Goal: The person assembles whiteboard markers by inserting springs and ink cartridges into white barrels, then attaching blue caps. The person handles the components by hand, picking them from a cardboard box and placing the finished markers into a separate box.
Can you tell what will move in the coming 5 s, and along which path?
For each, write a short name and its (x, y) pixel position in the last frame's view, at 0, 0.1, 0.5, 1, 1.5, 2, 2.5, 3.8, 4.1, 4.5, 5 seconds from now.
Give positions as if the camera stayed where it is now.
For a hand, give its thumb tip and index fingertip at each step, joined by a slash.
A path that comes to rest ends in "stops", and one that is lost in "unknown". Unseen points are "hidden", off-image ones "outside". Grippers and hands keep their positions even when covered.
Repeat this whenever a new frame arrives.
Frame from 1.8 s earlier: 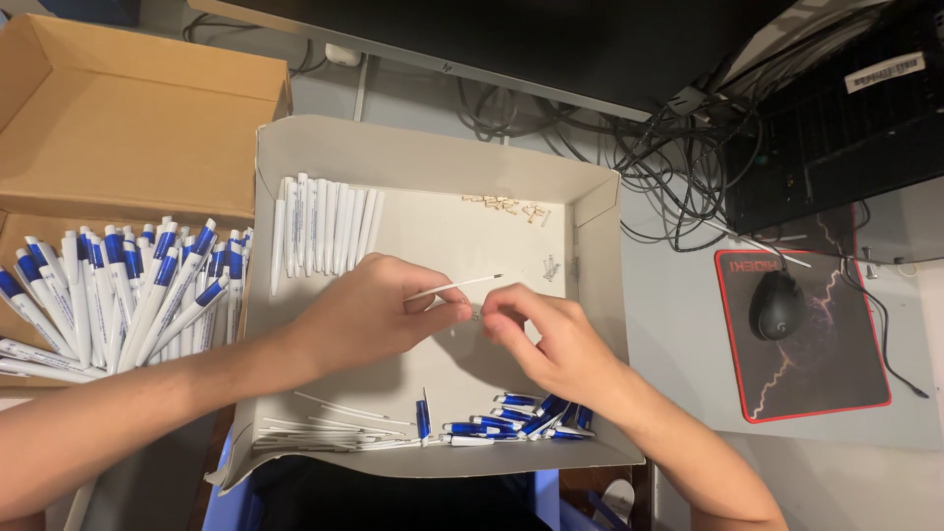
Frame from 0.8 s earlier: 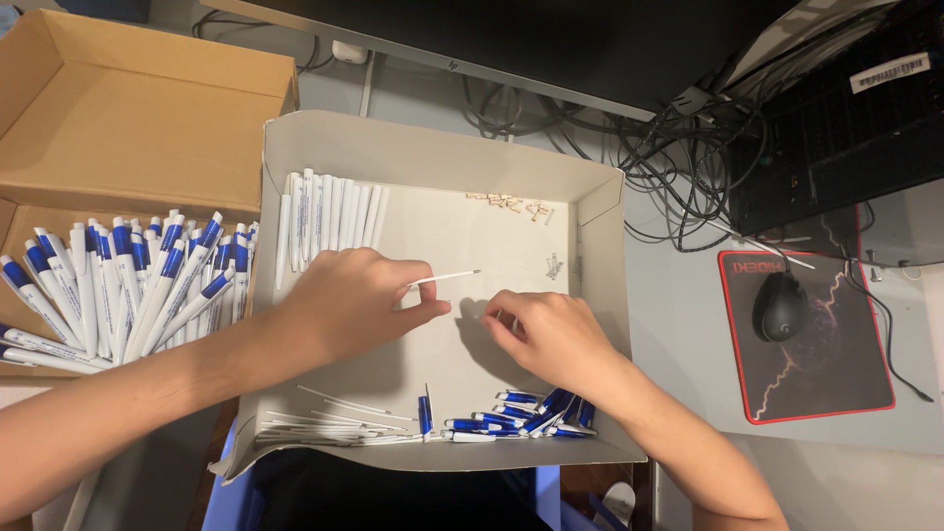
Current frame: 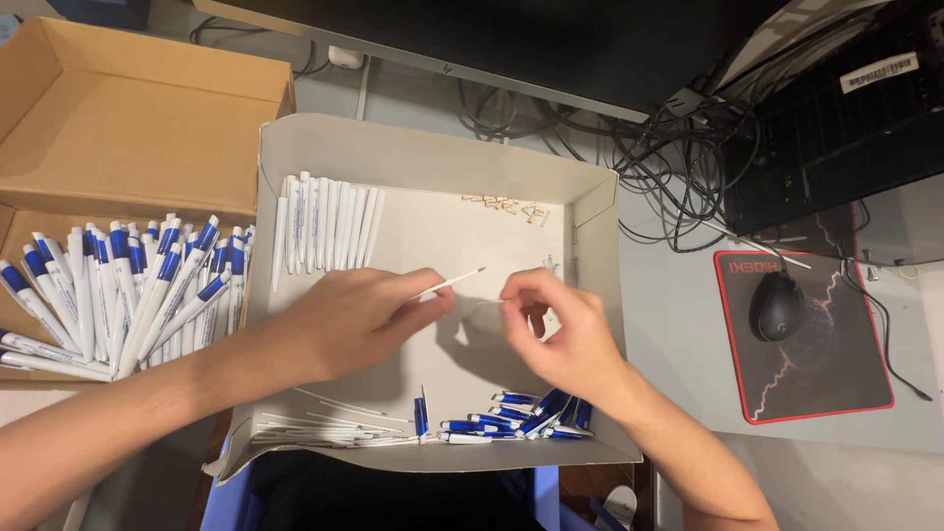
thin white ink cartridge: (443, 285) (438, 291) (449, 304) (467, 327) (453, 362) hidden hidden (495, 371) (495, 371) (495, 371) (526, 356)
white pen barrel: (366, 226) (366, 226) (366, 226) (366, 226) (366, 226) (370, 240) (374, 250) (481, 324) (494, 349) (498, 358) (507, 325)
left hand: (439, 304)/(428, 321) (435, 296)/(416, 327) (434, 307)/(414, 344) (445, 338)/(443, 342) (437, 372)/(448, 350) (370, 234)/(356, 236) (380, 240)/(366, 244) (476, 347)/(455, 327) (464, 367)/(475, 346) (464, 359)/(486, 345) (475, 351)/(482, 341)
right hand: (505, 306)/(502, 298) (512, 298)/(511, 294) (508, 301)/(507, 295) (489, 326)/(476, 320) (470, 360)/(455, 362) (463, 370)/(454, 373) (466, 361)/(460, 367) (557, 307)/(541, 304) (568, 317)/(550, 310) (573, 311)/(559, 305) (614, 301)/(610, 278)

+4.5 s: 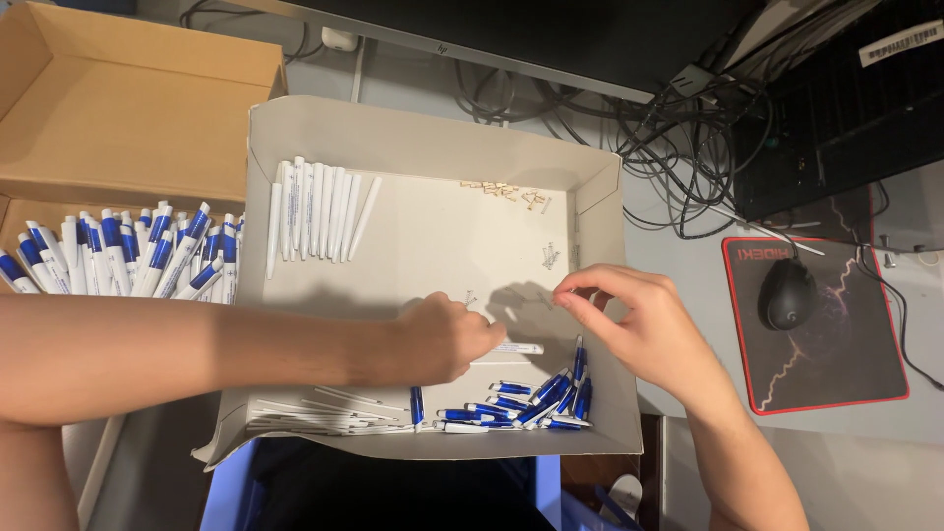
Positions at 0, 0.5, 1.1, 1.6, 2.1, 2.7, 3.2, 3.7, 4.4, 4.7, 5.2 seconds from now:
thin white ink cartridge: (494, 363) (522, 346) (530, 308) (526, 311) (526, 311) (510, 290) hidden hidden hidden hidden hidden
small metal spring: hidden hidden (586, 287) (567, 292) (546, 286) hidden hidden hidden hidden hidden hidden
white pen barrel: (494, 348) (500, 315) (468, 262) (466, 269) (460, 277) (458, 298) (440, 296) (389, 279) (389, 293) stops
left hand: (461, 350)/(482, 335) (469, 341)/(477, 331) (463, 330)/(449, 320) (461, 330)/(450, 324) (473, 339)/(451, 318) (443, 311)/(429, 309) (439, 317)/(422, 313) (382, 298)/(379, 289) (385, 314)/(384, 301) stops
right hand: (567, 300)/(554, 294) (609, 289)/(604, 266) (604, 288)/(610, 280) (572, 298)/(576, 284) (531, 306)/(533, 293) (542, 281)/(525, 289) (498, 309)/(468, 288) (517, 209)/(507, 205) (523, 206)/(528, 204) (514, 210)/(512, 204) (429, 267)/(419, 264)

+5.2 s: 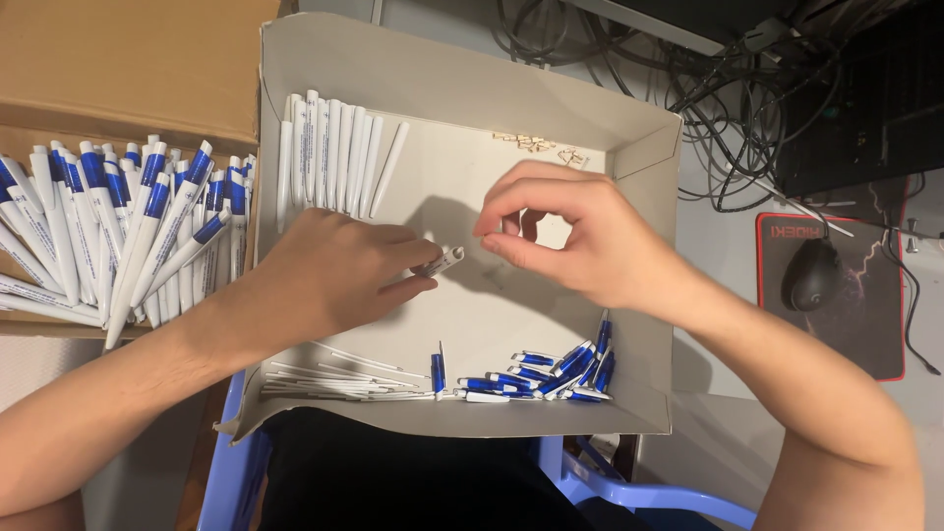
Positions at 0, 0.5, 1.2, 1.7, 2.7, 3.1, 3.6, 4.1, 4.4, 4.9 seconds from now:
white pen barrel: (437, 264) (436, 269) (435, 272) (433, 254) (435, 229) (469, 250) (476, 269) (476, 281) (480, 284) (475, 296)
small gold pen insert: (479, 242) (460, 254) (460, 258) (452, 243) (481, 206) (524, 246) (534, 270) (530, 285) (532, 288) hidden
blue cap with white clip: (437, 372) (437, 372) (437, 372) (437, 372) (513, 272) (568, 267) (576, 269) (560, 289) (561, 292) (537, 303)
left hand: (424, 281)/(420, 271) (426, 282)/(420, 274) (426, 284)/(424, 275) (418, 271)/(424, 262) (427, 249)/(430, 229) (445, 267)/(457, 262) (447, 284)/(474, 262) (447, 294)/(476, 275) (446, 298)/(479, 274) (441, 310)/(473, 289)
right hand: (486, 240)/(477, 236) (475, 250)/(467, 249) (471, 264)/(461, 257) (489, 275)/(480, 289) (525, 278)/(522, 276) (586, 263)/(563, 253) (580, 280)/(550, 255) (563, 299)/(523, 265) (569, 300)/(526, 266) (545, 318)/(503, 286)

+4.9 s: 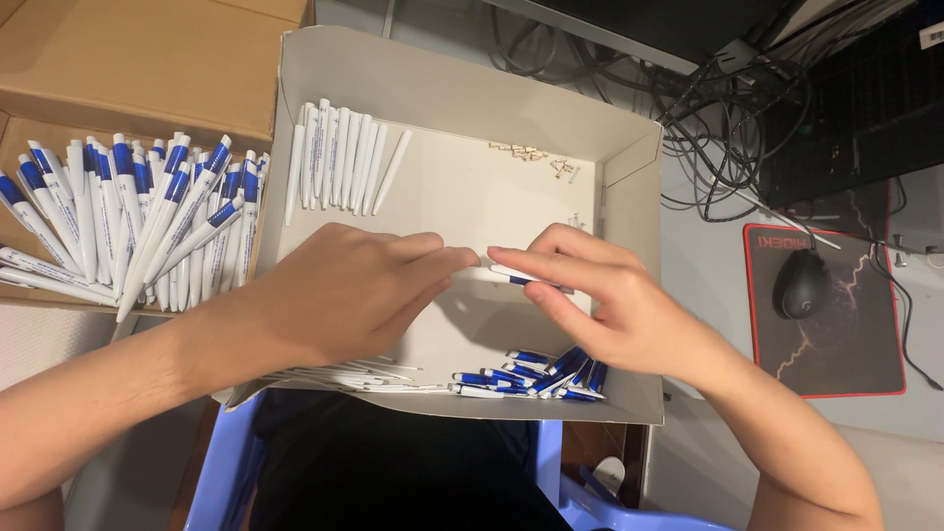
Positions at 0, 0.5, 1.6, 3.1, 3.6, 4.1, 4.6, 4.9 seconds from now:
white pen barrel: (468, 273) (473, 278) (483, 275) (474, 293) (481, 287) (471, 292) (479, 289) (479, 294)
blue cap with white clip: (525, 279) (521, 280) (525, 280) (515, 292) (510, 296) stops
left hand: (435, 284)/(465, 266) (403, 285)/(467, 269) (487, 291)/(471, 270) (484, 307)/(466, 286) (470, 289)/(451, 296) (477, 313)/(473, 285) (470, 298)/(464, 284) (448, 295)/(478, 272)
right hand: (531, 287)/(492, 254) (525, 289)/(506, 268) (520, 298)/(523, 265) (531, 301)/(518, 291) (520, 316)/(511, 278) (525, 300)/(516, 295) (511, 317)/(511, 286) (516, 310)/(515, 289)

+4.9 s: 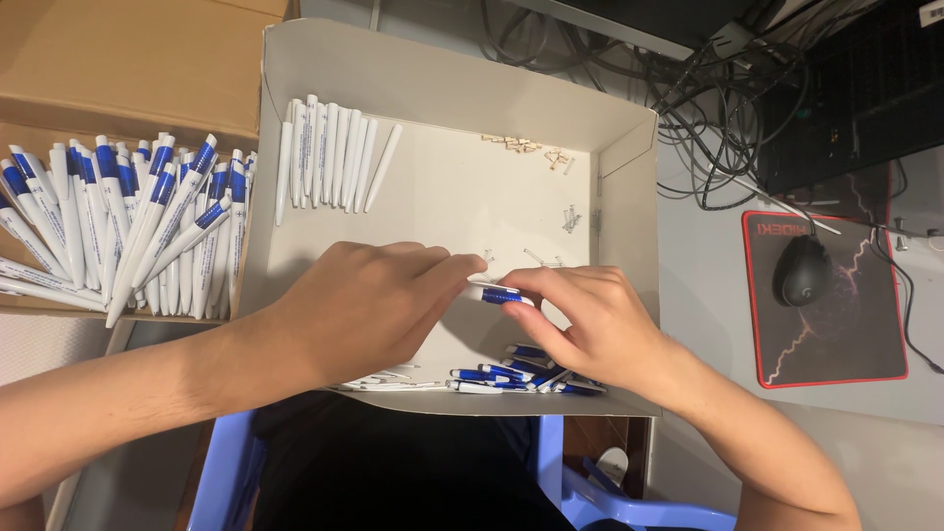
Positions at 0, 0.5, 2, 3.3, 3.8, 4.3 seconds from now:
white pen barrel: (472, 291) (470, 298) (469, 300) (462, 278) (465, 284) (394, 238)
blue cap with white clip: (501, 296) (503, 304) (501, 305) (509, 283) (514, 288) (457, 202)
left hand: (441, 292)/(471, 268) (473, 307)/(457, 293) (474, 311)/(454, 294) (440, 281)/(457, 273) (379, 288)/(464, 275) (409, 254)/(422, 259)
right hand: (511, 305)/(509, 285) (526, 297)/(534, 331) (516, 308)/(524, 332) (509, 309)/(509, 272) (518, 302)/(511, 296) (531, 286)/(509, 279)

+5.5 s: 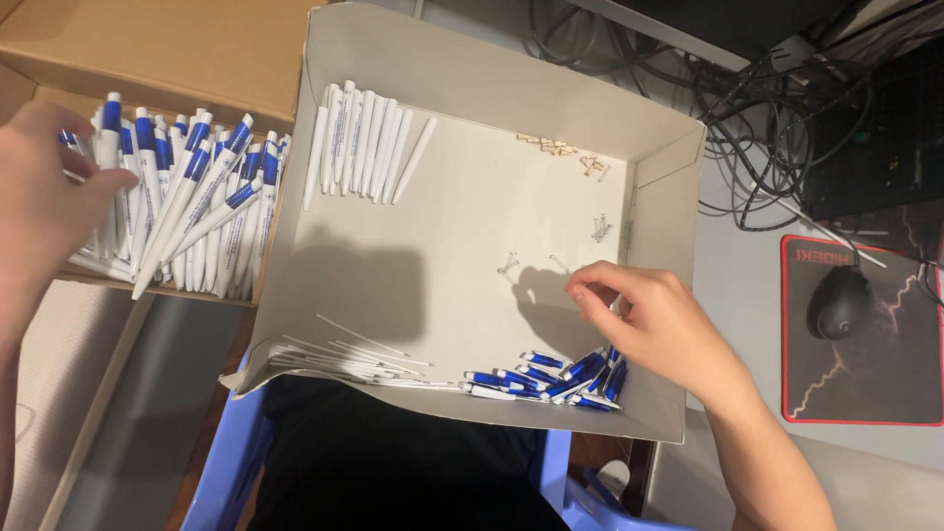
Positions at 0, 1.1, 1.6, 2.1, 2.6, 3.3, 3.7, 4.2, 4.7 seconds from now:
thin white ink cartridge: hidden hidden (439, 308) (642, 253) (636, 251) (622, 251) (615, 257) (616, 293) (617, 329)
small metal spring: (510, 263) (510, 263) (510, 263) hidden hidden hidden hidden (534, 270) (527, 287)
left hand: (131, 175)/(88, 138) (357, 321)/(360, 324) (420, 312)/(404, 302) (639, 265)/(637, 253) (492, 257)/(520, 253) (503, 255)/(517, 247) (500, 262)/(498, 262) (519, 254)/(516, 258) (508, 281)/(499, 279)
right hand: (579, 294)/(570, 301) (585, 295)/(570, 294) (586, 296)/(571, 295) (624, 286)/(613, 307) (618, 278)/(602, 283) (609, 278)/(600, 290) (606, 280)/(590, 283) (602, 278)/(585, 294) (594, 289)/(555, 275)

